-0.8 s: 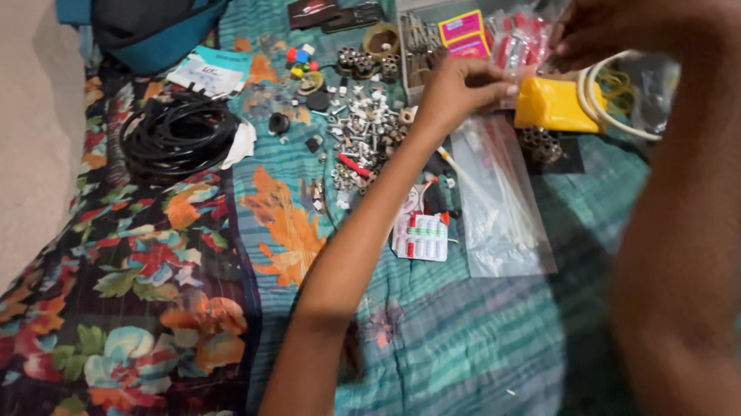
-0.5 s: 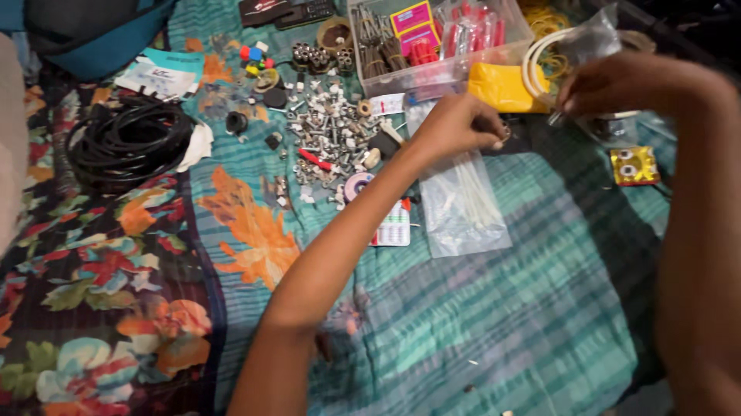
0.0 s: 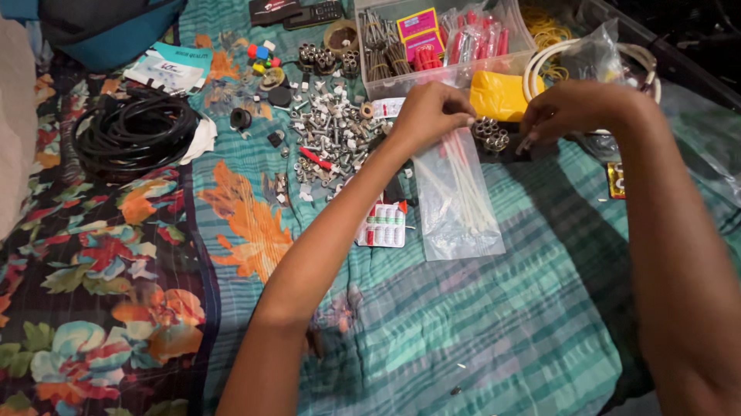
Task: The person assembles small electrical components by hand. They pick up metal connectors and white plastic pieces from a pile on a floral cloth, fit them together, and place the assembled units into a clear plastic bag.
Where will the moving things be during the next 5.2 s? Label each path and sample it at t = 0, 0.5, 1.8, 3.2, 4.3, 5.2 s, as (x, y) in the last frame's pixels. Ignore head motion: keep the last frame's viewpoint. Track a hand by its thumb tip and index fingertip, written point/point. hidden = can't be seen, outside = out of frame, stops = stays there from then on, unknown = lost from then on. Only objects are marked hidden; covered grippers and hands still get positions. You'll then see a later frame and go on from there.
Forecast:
bundle of metal connectors: (491, 135) (497, 132) (464, 89) (283, 58) (273, 59) (290, 56)
cluster of metal connectors: (325, 59) (325, 59) (325, 59) (325, 59) (296, 56) (316, 38)
long silver screw: (522, 146) hidden (512, 128) stops
left hand: (469, 121)/(470, 112) (469, 129)/(478, 99) (456, 104)/(456, 85) (267, 51)/(262, 46) (255, 50)/(254, 47) (269, 47)/(270, 43)
right hand: (539, 139)/(528, 132) (524, 130)/(514, 110) (461, 107)/(459, 86) (340, 64)/(324, 48) (303, 71)/(290, 39) (308, 35)/(309, 17)

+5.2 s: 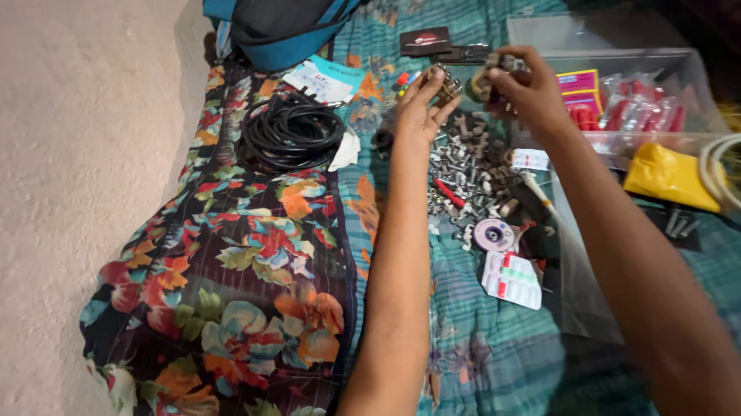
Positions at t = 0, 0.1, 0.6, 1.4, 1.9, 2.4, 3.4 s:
bundle of metal connectors: (443, 84) (458, 82) (617, 118) (622, 155) (616, 153) (615, 134) (558, 191)
cluster of metal connectors: (505, 79) (527, 79) (601, 144) (587, 161) (587, 161) (589, 150) (526, 197)
left hand: (438, 73)/(436, 68) (452, 73)/(450, 65) (617, 115)/(618, 91) (599, 117)/(595, 111) (586, 147)/(581, 132) (579, 152)/(581, 120) (477, 219)/(491, 185)
right hand: (495, 73)/(499, 55) (532, 70)/(536, 55) (684, 112)/(636, 99) (668, 148)/(621, 128) (665, 143)/(617, 127) (668, 130)/(636, 109) (604, 191)/(571, 161)

